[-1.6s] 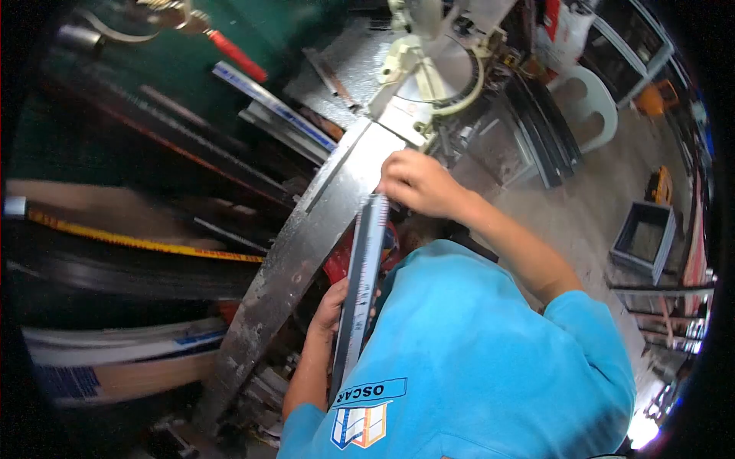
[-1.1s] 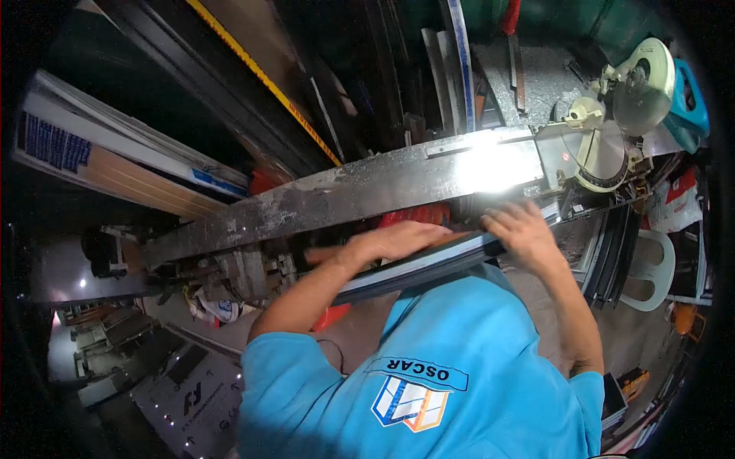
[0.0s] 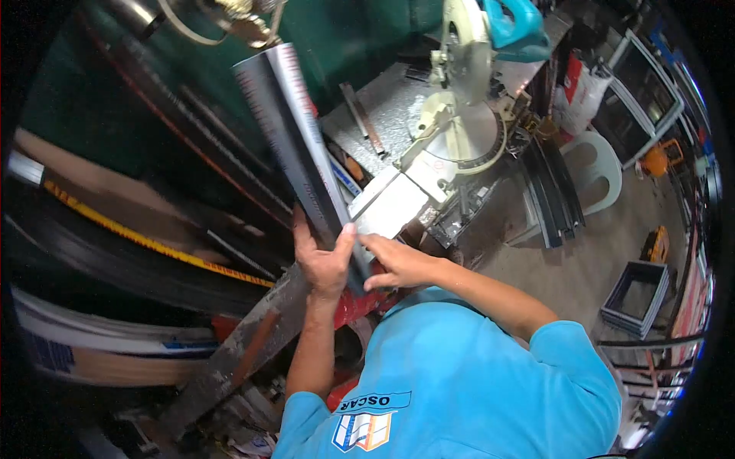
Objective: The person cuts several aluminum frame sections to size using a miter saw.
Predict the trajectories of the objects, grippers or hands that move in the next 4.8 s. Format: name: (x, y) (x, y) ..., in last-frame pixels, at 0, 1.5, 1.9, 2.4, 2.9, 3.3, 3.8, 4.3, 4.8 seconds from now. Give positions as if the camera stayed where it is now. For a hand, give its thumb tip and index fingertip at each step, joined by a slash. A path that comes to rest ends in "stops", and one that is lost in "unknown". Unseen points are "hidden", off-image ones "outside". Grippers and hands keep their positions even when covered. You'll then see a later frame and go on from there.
dark gray aluminum frame section with label film: (308, 166) (416, 169) (427, 156) stops
left hand: (350, 230)/(310, 197) (419, 175)/(416, 153) (420, 176)/(417, 152) (412, 182)/(405, 158) (415, 182)/(406, 158) (415, 182)/(408, 158) (417, 180)/(409, 156) stops
right hand: (368, 284)/(362, 236) (446, 161)/(452, 149) (448, 159)/(456, 144) (447, 161)/(453, 149) (452, 155)/(453, 147) (446, 161)/(452, 146) stops

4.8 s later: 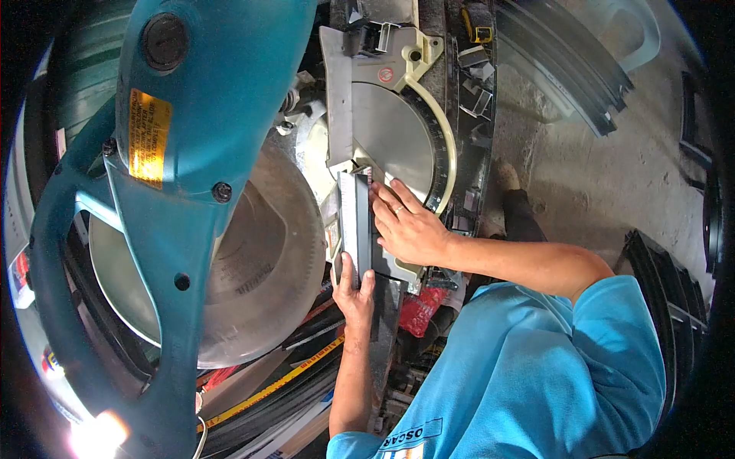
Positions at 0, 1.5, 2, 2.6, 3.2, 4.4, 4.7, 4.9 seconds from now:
dark gray aluminum frame section with label film: (358, 250) (358, 283) (355, 279) (357, 290) stops
teal and cream miter saw: (201, 195) (201, 195) (201, 195) (205, 192) (296, 256) (291, 268) (292, 257) (268, 266)
right hand: (383, 241)/(379, 210) (380, 250)/(379, 226) (385, 254)/(381, 221) (69, 234)/(78, 199) (243, 357)/(272, 322) (220, 406)/(286, 326) (199, 389)/(263, 300) (146, 371)/(238, 319)

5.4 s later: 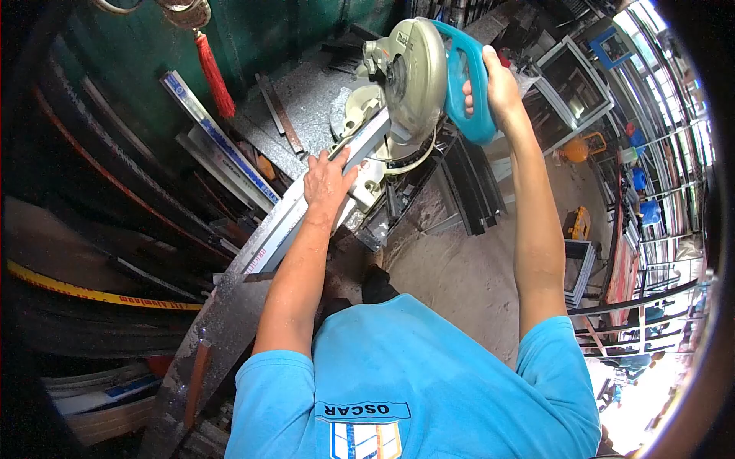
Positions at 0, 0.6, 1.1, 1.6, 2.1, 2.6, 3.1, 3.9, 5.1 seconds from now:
dark gray aluminum frame section with label film: (322, 189) (322, 190) (322, 190) (321, 190) (320, 187) (322, 186) (324, 187) (326, 183) (337, 171)
teal and cream miter saw: (425, 81) (422, 87) (421, 88) (421, 89) (426, 88) (425, 95) (424, 99) (425, 106) (451, 37)
right hand: (487, 46)/(467, 82) (488, 58)/(466, 92) (486, 62)/(465, 93) (485, 65)/(465, 94) (488, 68)/(464, 96) (483, 87)/(461, 100) (476, 105)/(456, 116) (467, 123)/(452, 141) (497, 0)/(483, 13)

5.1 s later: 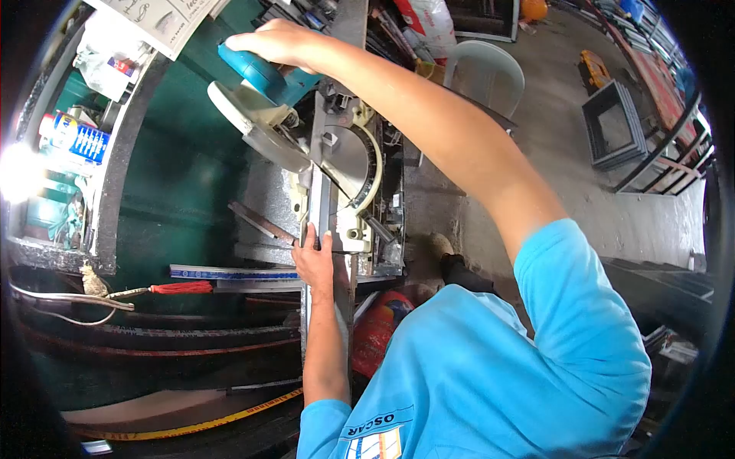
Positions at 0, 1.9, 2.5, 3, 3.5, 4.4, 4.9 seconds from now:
dark gray aluminum frame section with label film: (315, 247) (313, 262) (316, 268) stops
teal and cream miter saw: (262, 106) (280, 119) (295, 144) (299, 146) (299, 150) (313, 165) (297, 148)
right hand: (237, 50)/(251, 63) (229, 50)/(246, 74) (271, 82)/(300, 113) (293, 90)/(316, 123) (295, 95)/(316, 128) (337, 137)/(344, 160) (289, 92)/(311, 122)

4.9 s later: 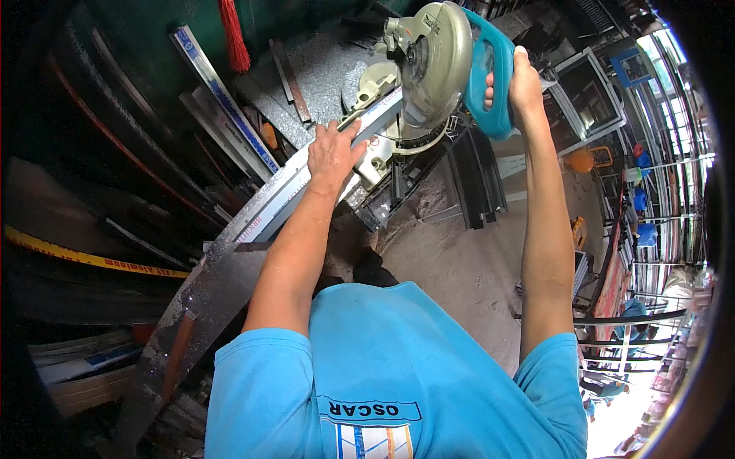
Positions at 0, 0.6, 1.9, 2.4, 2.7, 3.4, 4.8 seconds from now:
dark gray aluminum frame section with label film: (323, 164) (325, 164) (319, 187) (362, 235) (412, 278) (474, 284) (510, 193)
teal and cream miter saw: (446, 67) (443, 74) (456, 40) (463, 29) stops
left hand: (363, 147)/(358, 123) (364, 147)/(359, 123) (325, 174)/(327, 155) (347, 230)/(348, 219) (393, 264)/(392, 263) (448, 277)/(444, 266) (513, 218)/(507, 217)
right hand: (519, 47)/(492, 71) (516, 60)/(488, 81) (503, 21)/(510, 20) (488, 180)/(484, 156) (481, 245)/(480, 236) (520, 268)/(516, 267) (520, 252)/(524, 245)

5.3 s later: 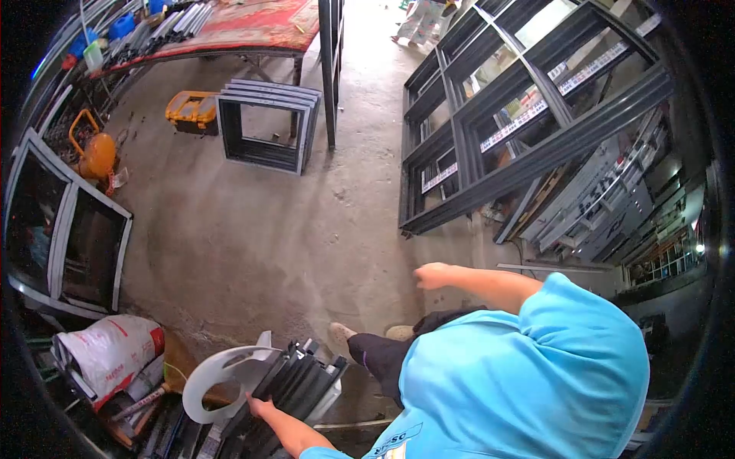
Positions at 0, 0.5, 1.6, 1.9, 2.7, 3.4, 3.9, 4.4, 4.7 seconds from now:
dark gray aluminum frame section: hidden hidden (287, 400) (287, 400) (287, 400) (286, 403) (279, 402) (269, 395) (267, 397)
left hand: (243, 389)/(252, 395) (277, 387)/(284, 395) (490, 430)/(473, 416) (460, 410)/(467, 397) (456, 424)/(459, 413) (474, 409)/(475, 399) (466, 400)/(466, 393) (483, 381)/(482, 376) (503, 367)/(502, 365)
right hand: (419, 288)/(419, 280) (437, 299)/(438, 296) (351, 288)/(351, 285) (345, 374)/(340, 369) (314, 405)/(301, 400) (305, 402)/(295, 403) (301, 399)/(292, 398) (290, 390)/(286, 385) (292, 393)/(289, 388)

